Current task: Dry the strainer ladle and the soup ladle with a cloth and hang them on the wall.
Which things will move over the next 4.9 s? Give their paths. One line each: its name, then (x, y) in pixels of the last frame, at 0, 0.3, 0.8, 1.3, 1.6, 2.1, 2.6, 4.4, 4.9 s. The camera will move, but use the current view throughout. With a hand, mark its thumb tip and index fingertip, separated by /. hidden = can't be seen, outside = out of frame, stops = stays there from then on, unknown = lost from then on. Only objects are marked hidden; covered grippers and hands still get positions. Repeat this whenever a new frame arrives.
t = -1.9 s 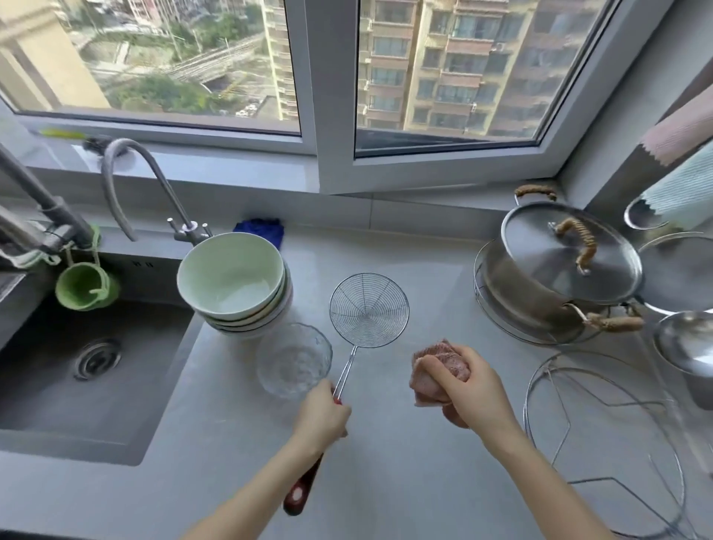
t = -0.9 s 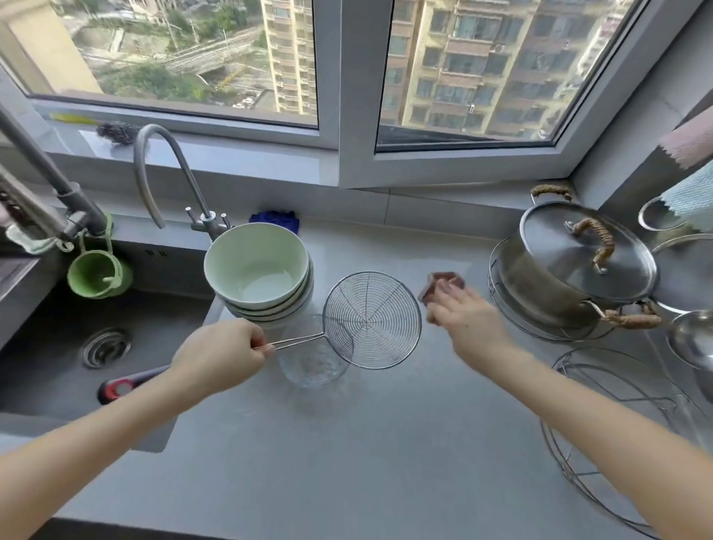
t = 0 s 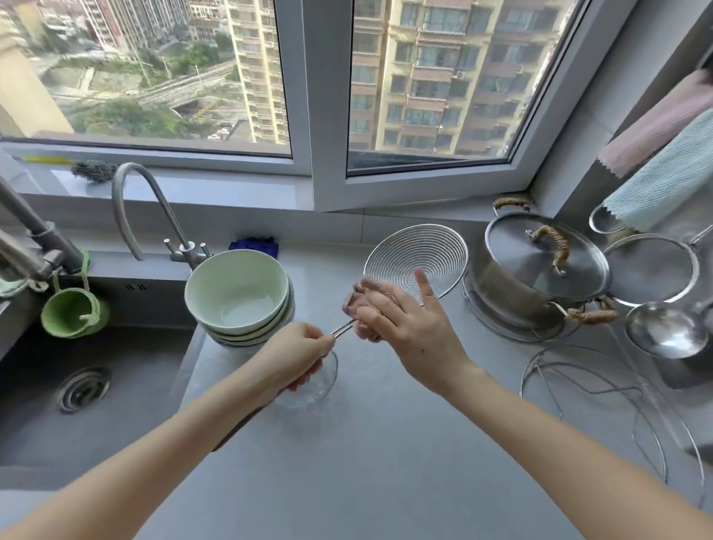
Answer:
wire strainer ladle with red and black handle: (410, 265) (401, 244) (418, 270) (411, 285) (351, 319) (410, 271) (427, 234) (382, 266) (435, 281)
pink cloth: (363, 308) (489, 278) (504, 284) (434, 244) (376, 248) (436, 215) (470, 220) (632, 338) (632, 371)
left hand: (333, 338)/(323, 356) (335, 315)/(328, 329) (337, 322)/(340, 340) (343, 329)/(316, 354) (341, 328)/(316, 354) (356, 331)/(336, 361) (377, 299)/(357, 328) (348, 297)/(356, 279) (392, 310)/(425, 262)
right hand: (384, 316)/(359, 304) (493, 266)/(497, 254) (507, 270)/(509, 256) (437, 222)/(434, 214) (366, 277)/(367, 253) (427, 205)/(438, 185) (489, 209)/(489, 201) (630, 343)/(647, 306) (624, 385)/(634, 344)

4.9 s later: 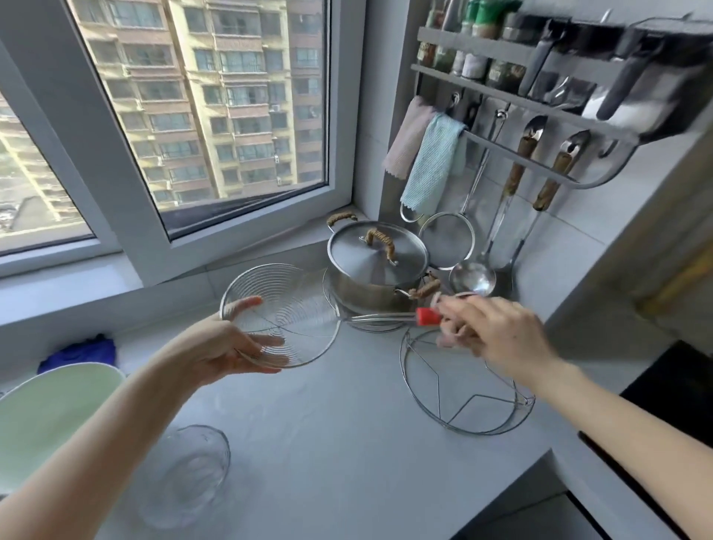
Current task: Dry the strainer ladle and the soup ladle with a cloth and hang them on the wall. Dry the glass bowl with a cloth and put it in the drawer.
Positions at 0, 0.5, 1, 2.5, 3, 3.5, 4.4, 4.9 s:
wire strainer ladle with red and black handle: (289, 316) (341, 316) (398, 342) (551, 319) (548, 295) (539, 299) (537, 329) hidden
pink cloth: (455, 324) (448, 330) (489, 301) (601, 287) (594, 281) (596, 277) (508, 296) (290, 351)
left hand: (256, 362)/(273, 302) (330, 365)/(324, 312) (391, 393)/(382, 357) (596, 202)/(579, 201) (596, 188)/(574, 169) (599, 193)/(580, 175) (457, 255)/(455, 243) (113, 428)/(123, 425)
right hand: (454, 337)/(448, 303) (452, 299)/(468, 280) (502, 266)/(494, 272) (589, 263)/(635, 240) (584, 258)/(623, 236) (584, 251)/(626, 228) (494, 276)/(512, 248) (271, 333)/(269, 319)

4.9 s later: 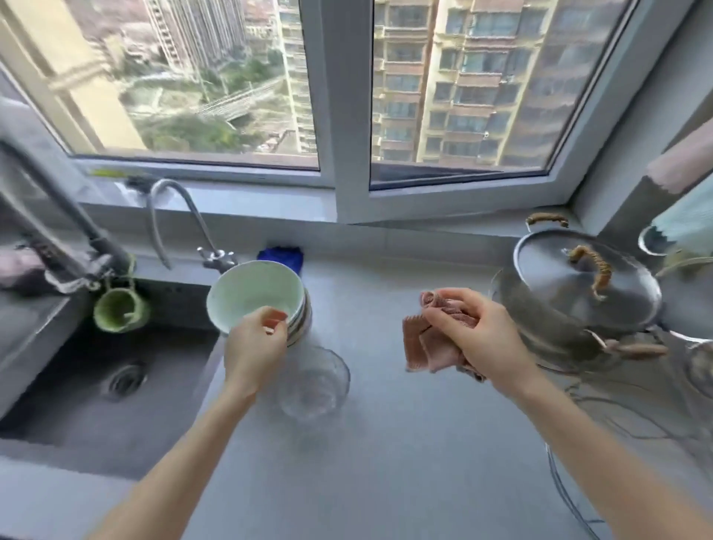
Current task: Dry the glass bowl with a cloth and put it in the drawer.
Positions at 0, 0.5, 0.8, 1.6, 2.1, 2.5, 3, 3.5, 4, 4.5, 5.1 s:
pink cloth: (436, 338) (384, 373) (391, 380) (149, 315) (78, 310) (77, 328) (47, 362) (121, 347) (93, 367) (140, 352) (135, 332)
clear glass bowl: (312, 383) (312, 384) (294, 393) (86, 354) (49, 350) outside (60, 366) (73, 339) (106, 339) (114, 321) (140, 333)
left hand: (282, 323)/(288, 324) (295, 405)/(294, 401) (274, 435)/(279, 412) (84, 368)/(109, 319) (74, 338)/(88, 330) (61, 325)/(77, 328) (105, 330)/(123, 335) (108, 310)/(134, 311) (125, 316)/(140, 326) (136, 331)/(145, 310) (162, 324)/(176, 318)
right hand: (424, 312)/(428, 297) (372, 349)/(374, 338) (383, 350)/(385, 342) (146, 293)/(150, 276) (71, 293)/(92, 272) (45, 367)/(55, 331) (52, 346)/(44, 345) (86, 396)/(112, 359) (74, 399)/(78, 364) (154, 368)/(138, 364) (155, 348)/(125, 348)

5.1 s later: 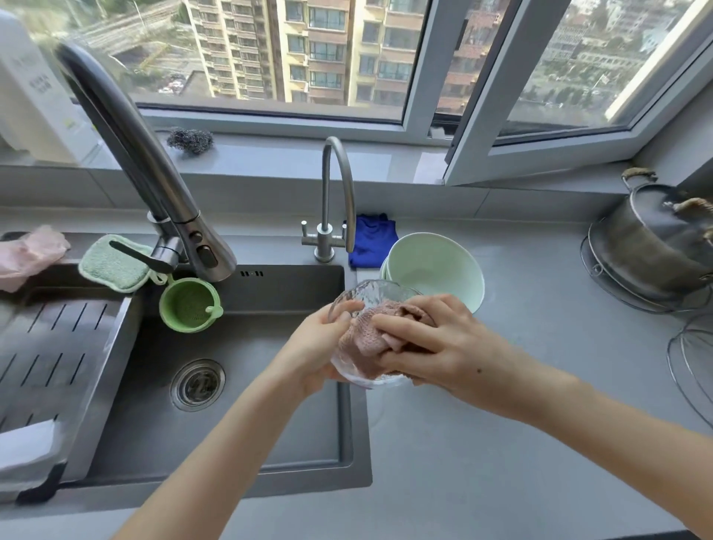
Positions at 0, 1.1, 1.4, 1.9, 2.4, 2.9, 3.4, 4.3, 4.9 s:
pink cloth: (379, 332) (553, 255) (492, 280) (662, 326) outside hidden hidden hidden hidden
clear glass bowl: (374, 332) (453, 252) (472, 188) (586, 252) outside hidden hidden hidden hidden
left hand: (357, 317)/(368, 308) (412, 277)/(436, 264) (444, 189)/(445, 197) (541, 262)/(548, 266) outside unknown
right hand: (413, 347)/(383, 353) (544, 186)/(507, 167) (537, 227)/(474, 219) outside/(640, 241) outside unknown

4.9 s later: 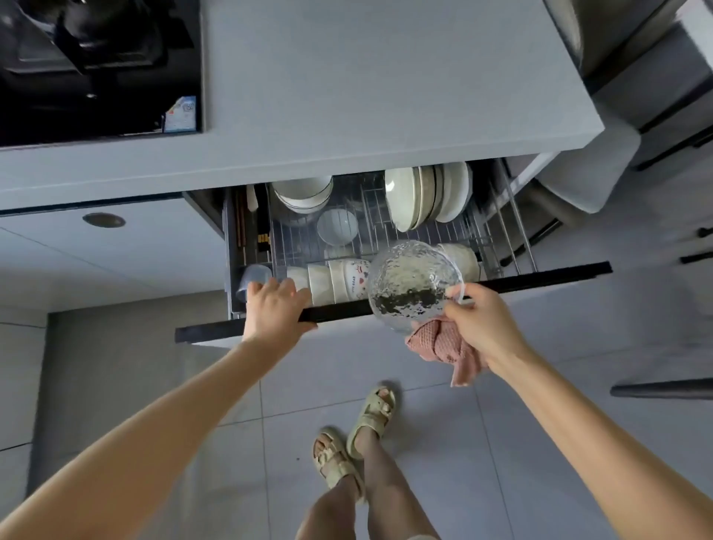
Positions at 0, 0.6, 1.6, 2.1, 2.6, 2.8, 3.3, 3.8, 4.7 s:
pink cloth: (444, 346) (441, 334) (420, 299) (369, 302) (332, 312) (325, 301) (311, 279) (313, 285) (277, 333)
clear glass bowl: (414, 286) (416, 281) (396, 270) (347, 278) (314, 288) (309, 275) (301, 256) (300, 266) (264, 288)
upper dish rack drawer: (373, 262) (328, 197) stops
lower dish rack drawer: hidden (349, 279) (360, 267) (364, 286) (355, 299) (352, 302) (343, 309) (332, 317) (320, 322)
left hand: (317, 317)/(305, 291) (300, 282)/(298, 265) (327, 293)/(333, 276) (312, 306)/(322, 302) (277, 318)/(283, 310) (278, 331)/(282, 319) (273, 330)/(260, 320) (265, 352)/(250, 341) (244, 359)/(253, 362)
right hand: (441, 303)/(439, 298) (442, 298)/(442, 259) (416, 276)/(410, 255) (364, 282)/(357, 264) (328, 292)/(321, 281) (325, 283)/(319, 273) (311, 266)/(312, 259) (313, 272)/(313, 265) (256, 305)/(268, 296)

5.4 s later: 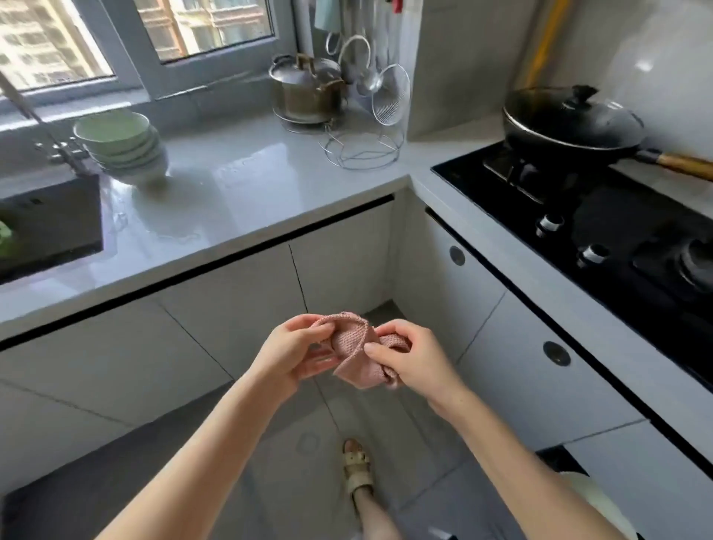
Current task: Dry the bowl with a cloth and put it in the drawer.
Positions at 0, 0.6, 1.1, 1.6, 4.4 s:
pink cloth: (356, 349) (160, 175) (6, 157) outside outside
left hand: (334, 330)/(335, 327) (131, 186)/(121, 178) outside/(2, 143) outside/(12, 151) unknown
right hand: (365, 349)/(368, 341) (163, 158)/(169, 160) (5, 149)/(2, 146) outside outside

